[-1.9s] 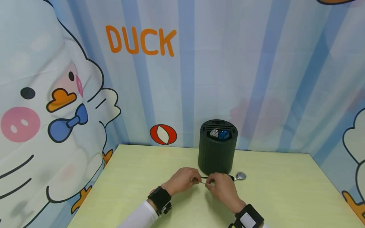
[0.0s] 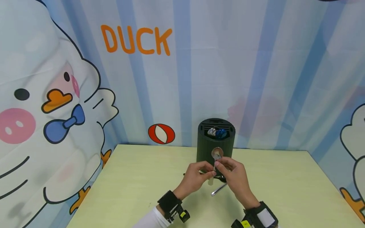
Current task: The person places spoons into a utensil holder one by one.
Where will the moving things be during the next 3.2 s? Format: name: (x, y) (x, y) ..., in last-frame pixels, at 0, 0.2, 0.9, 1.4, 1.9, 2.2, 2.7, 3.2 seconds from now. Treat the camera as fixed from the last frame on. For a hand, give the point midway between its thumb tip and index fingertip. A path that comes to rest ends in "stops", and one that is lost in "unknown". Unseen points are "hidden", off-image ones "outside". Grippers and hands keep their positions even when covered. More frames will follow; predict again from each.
round-bowled steel spoon: (214, 166) (217, 168) (228, 167) (233, 155) (235, 139) (235, 130) (233, 117) hidden
left hand: (212, 168) (215, 169) (224, 169) (229, 157) (231, 143) (231, 133) (229, 121) unknown
right hand: (213, 159) (215, 160) (225, 159) (230, 149) (232, 136) (232, 126) (230, 116) unknown

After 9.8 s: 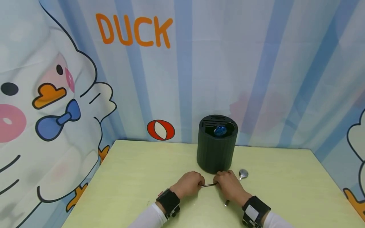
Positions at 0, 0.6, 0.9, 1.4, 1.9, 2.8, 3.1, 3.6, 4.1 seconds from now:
black spoon: (211, 185) (214, 185) (216, 180) (213, 170) (210, 165) (217, 168) (218, 165) (219, 154) (218, 140)
left hand: (199, 180) (199, 182) (201, 178) (204, 171) (206, 166) (213, 170) (215, 162) (216, 153) (215, 142)
right hand: (213, 178) (215, 178) (215, 173) (218, 149) (227, 142) (215, 156) (216, 153) (217, 143) (216, 131)

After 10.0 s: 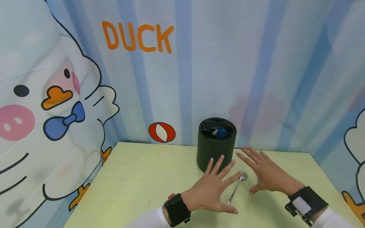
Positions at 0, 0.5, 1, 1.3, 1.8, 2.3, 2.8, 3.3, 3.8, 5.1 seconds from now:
slender silver spoon: (236, 188) (236, 188) (236, 188) (235, 189) (234, 191) (235, 191) (239, 172) (240, 170) (239, 170) (230, 142)
left hand: (233, 186) (236, 196) (230, 193) (225, 190) (222, 192) (220, 193) (227, 183) (229, 181) (229, 180) (226, 146)
right hand: (238, 169) (232, 182) (231, 186) (233, 184) (229, 184) (231, 182) (242, 163) (239, 158) (236, 158) (228, 137)

